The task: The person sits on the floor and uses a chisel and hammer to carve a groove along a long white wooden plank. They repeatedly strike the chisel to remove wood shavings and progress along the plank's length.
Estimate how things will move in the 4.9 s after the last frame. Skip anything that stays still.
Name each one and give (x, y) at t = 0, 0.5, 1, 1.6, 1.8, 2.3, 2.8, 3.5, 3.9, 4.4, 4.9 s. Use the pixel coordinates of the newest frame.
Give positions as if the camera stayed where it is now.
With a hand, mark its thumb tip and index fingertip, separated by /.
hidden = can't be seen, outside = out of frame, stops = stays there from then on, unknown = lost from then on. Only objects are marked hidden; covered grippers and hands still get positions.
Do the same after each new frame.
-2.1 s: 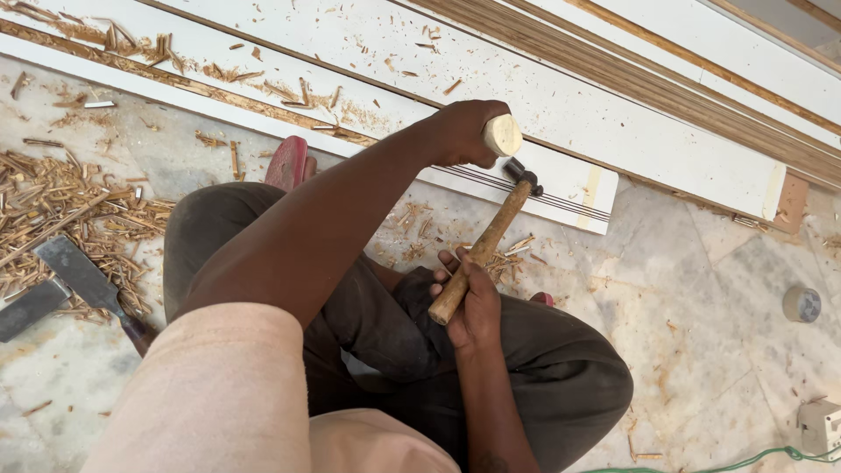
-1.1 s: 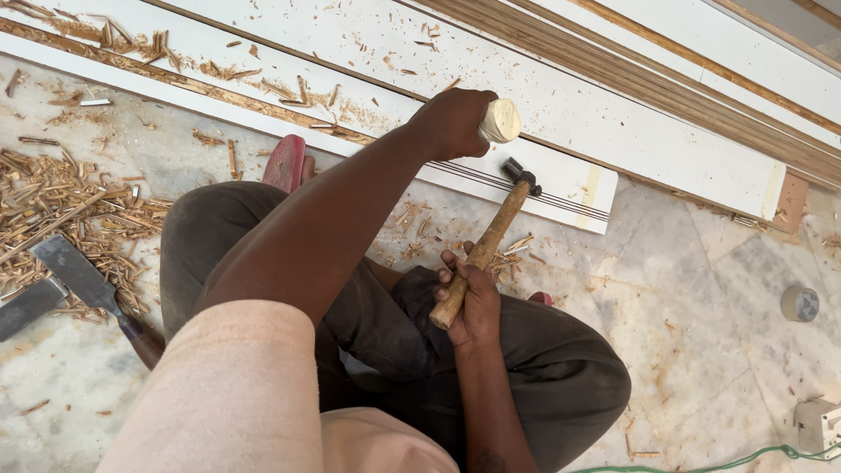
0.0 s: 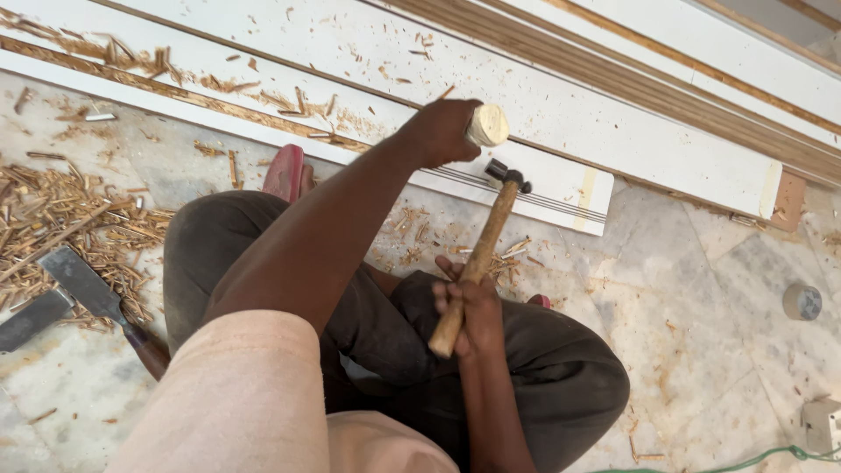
chisel with cream-capped handle: (481, 127) (483, 137) (484, 145) (480, 140) (478, 142) (476, 149) (482, 158) (483, 172) (481, 175) (479, 178) (471, 180)
wooden-handled ball-peen hammer: (484, 250) (545, 249) (526, 251) (519, 249) (546, 253) (529, 270) (522, 278) (725, 314) (648, 294) (609, 302) (488, 294)
left hand: (477, 154)/(486, 109) (476, 163)/(488, 131) (476, 168)/(487, 139) (474, 168)/(484, 138) (474, 168)/(482, 134) (470, 172)/(480, 143) (467, 181)/(481, 155) (462, 190)/(471, 171) (458, 189)/(467, 174) (458, 193)/(467, 175) (449, 192)/(458, 178)
right hand: (453, 282)/(458, 263) (511, 313)/(526, 277) (495, 304)/(503, 280) (491, 305)/(504, 279) (514, 309)/(516, 285) (495, 318)/(502, 296) (546, 318)/(553, 304) (611, 351)/(622, 336) (570, 337)/(571, 326) (546, 322)/(549, 316) (498, 320)/(499, 311)

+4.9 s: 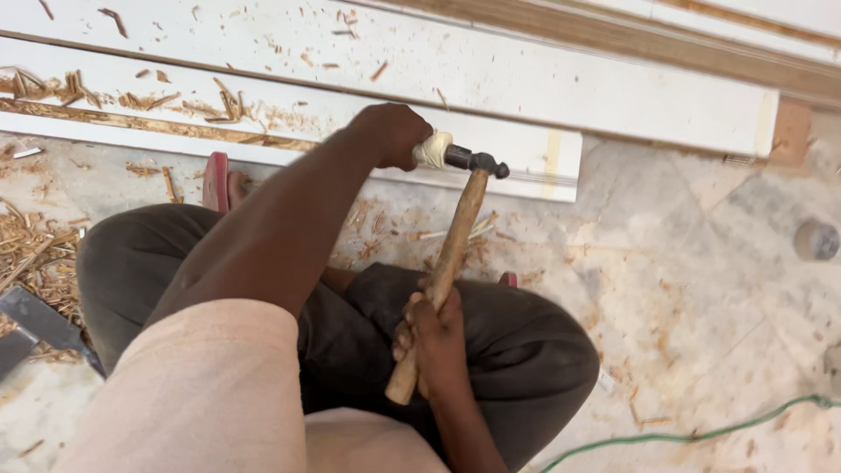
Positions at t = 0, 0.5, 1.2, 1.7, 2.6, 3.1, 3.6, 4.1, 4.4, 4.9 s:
chisel with cream-capped handle: (426, 150) (419, 151) (313, 57) (318, 53) (321, 62) (322, 67) (327, 70) (327, 76) (328, 78) (324, 85)
wooden-handled ball-peen hammer: (447, 263) (454, 262) (534, 237) (463, 216) (457, 185) (422, 150) (412, 152) (282, 26) (249, 32) (212, 23)
left hand: (405, 166)/(413, 150) (402, 166)/(408, 146) (338, 82)/(331, 58) (330, 64)/(305, 36) (348, 59)/(313, 41) (350, 68)/(316, 52) (354, 72)/(321, 56) (354, 77)/(336, 67) (350, 81)/(333, 69) (345, 84)/(323, 76)
right hand: (458, 288)/(462, 279) (421, 296)/(423, 285) (492, 281)/(498, 263) (442, 255)/(449, 245) (438, 238)/(446, 221) (419, 222)/(432, 202) (418, 224)/(433, 204) (365, 149)/(375, 95) (350, 113)/(357, 50) (307, 111)/(313, 49)

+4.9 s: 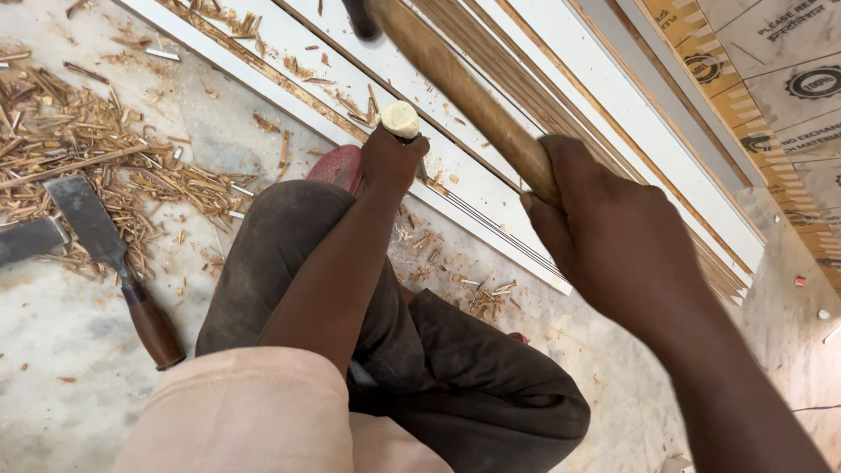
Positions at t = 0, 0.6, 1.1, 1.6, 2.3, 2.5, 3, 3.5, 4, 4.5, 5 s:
chisel with cream-capped handle: (405, 130) (438, 125) (480, 150) (481, 157) (481, 156) (482, 157) (479, 158) (479, 168) (480, 170) (478, 174) (472, 176)
wooden-handled ball-peen hammer: (476, 105) (598, 184) (546, 314) (521, 318) (514, 317) (513, 316) (542, 306) (513, 273) (515, 275) (715, 321) (670, 301)
left hand: (426, 140)/(406, 122) (454, 143)/(446, 113) (468, 165)/(484, 146) (473, 171)/(486, 154) (472, 171)/(487, 155) (472, 173)/(488, 155) (476, 173)/(486, 151) (475, 181)/(485, 166) (474, 181)/(484, 166) (471, 183)/(482, 167) (466, 186)/(475, 170)
right hand: (523, 207)/(544, 167) (584, 271)/(597, 243) (522, 352)/(520, 339) (501, 354)/(498, 339) (494, 355)/(493, 337) (492, 355)/(490, 337) (515, 349)/(517, 325) (488, 313)/(496, 298) (492, 313)/(493, 304) (615, 342)/(634, 335) (587, 340)/(600, 328)

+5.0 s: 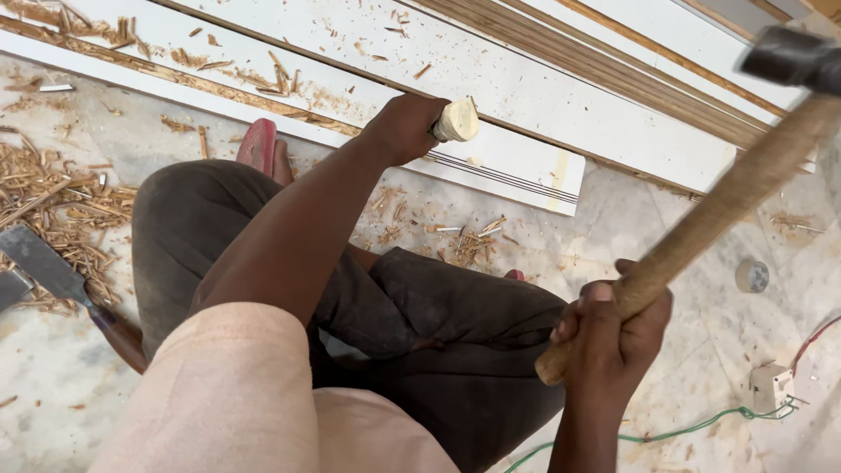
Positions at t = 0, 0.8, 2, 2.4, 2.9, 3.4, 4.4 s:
chisel with cream-capped handle: (449, 124) (460, 155) (449, 133) (447, 138) (443, 151) (397, 158) (433, 122)
wooden-handled ball-peen hammer: (703, 221) (519, 263) (555, 264) (606, 253) (514, 257) (462, 270) (549, 252)
left hand: (445, 137)/(452, 116) (436, 152)/(451, 148) (423, 142)/(447, 130) (418, 145)/(439, 136) (418, 154)/(433, 149) (375, 149)/(389, 148) (408, 134)/(445, 110)
right hand: (595, 290)/(615, 271) (496, 300)/(497, 284) (528, 293)/(525, 281) (565, 293)/(566, 276) (486, 296)/(487, 291) (444, 303)/(441, 291) (517, 286)/(516, 271)

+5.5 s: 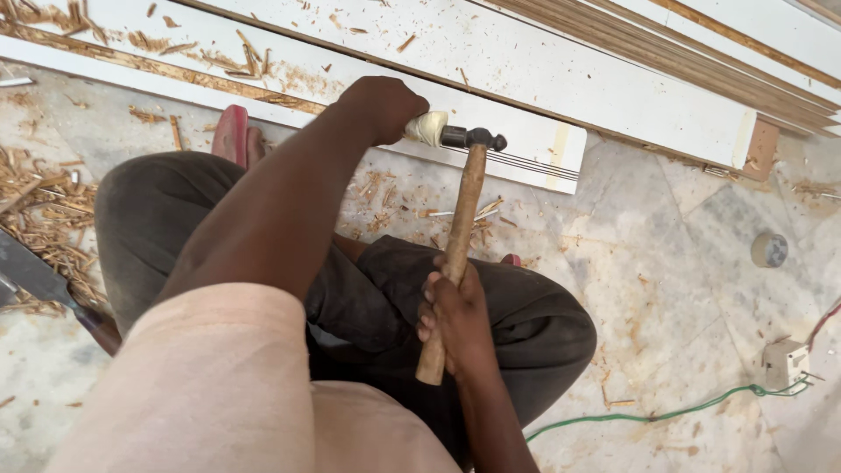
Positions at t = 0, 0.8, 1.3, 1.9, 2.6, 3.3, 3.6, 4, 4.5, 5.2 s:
chisel with cream-capped handle: (420, 127) (352, 27) (307, 35) (308, 34) (317, 37) (306, 40) (309, 40) (295, 42) (362, 62) (450, 87)
wooden-handled ball-peen hammer: (457, 243) (471, 244) (447, 257) (445, 253) (384, 43) (347, 12) (325, 70) (452, 84) (467, 276) (449, 272)
left hand: (394, 127)/(412, 118) (356, 54)/(345, 10) (331, 56)/(316, 20) (343, 38)/(316, 11) (353, 45)/(332, 30) (339, 46)/(313, 34) (340, 51)/(317, 42) (320, 38)/(310, 38) (372, 83)/(371, 67) (438, 107)/(445, 79)
right hand: (438, 275)/(438, 265) (452, 271)/(452, 262) (435, 285)/(436, 273) (432, 280)/(435, 272) (398, 185)/(424, 130) (403, 127)/(427, 81) (378, 149)/(405, 116) (459, 194)/(478, 163) (452, 306)/(452, 298) (433, 309)/(435, 292)

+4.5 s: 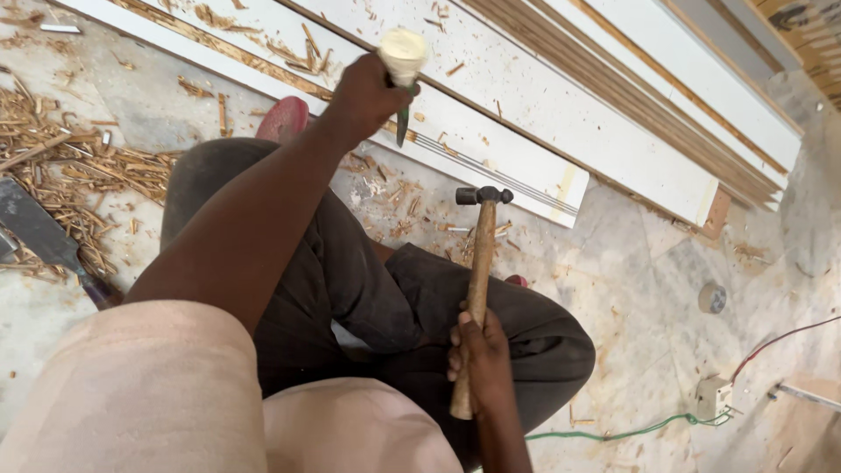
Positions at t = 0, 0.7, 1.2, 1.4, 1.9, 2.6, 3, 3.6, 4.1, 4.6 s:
chisel with cream-capped handle: (403, 75) (476, 111) (478, 122) (477, 123) (476, 127) (474, 134) (476, 136) (473, 151) (470, 164) (467, 167)
wooden-handled ball-peen hammer: (478, 286) (460, 281) (460, 279) (459, 279) (460, 277) (520, 250) (683, 281) (520, 270) (517, 277) (548, 282)
left hand: (410, 96)/(410, 81) (462, 127)/(472, 103) (464, 138)/(478, 111) (464, 137)/(480, 112) (465, 140)/(481, 117) (466, 144)/(480, 126) (462, 145)/(473, 126) (449, 153)/(462, 147) (445, 160)/(459, 157) (442, 164)/(455, 162)
right hand: (464, 314)/(460, 306) (445, 314)/(443, 299) (444, 311)/(443, 296) (444, 310)/(443, 295) (445, 310)/(443, 296) (490, 292)/(493, 277) (562, 306)/(558, 298) (497, 303)/(493, 291) (495, 308)/(492, 294) (523, 311)/(520, 308)

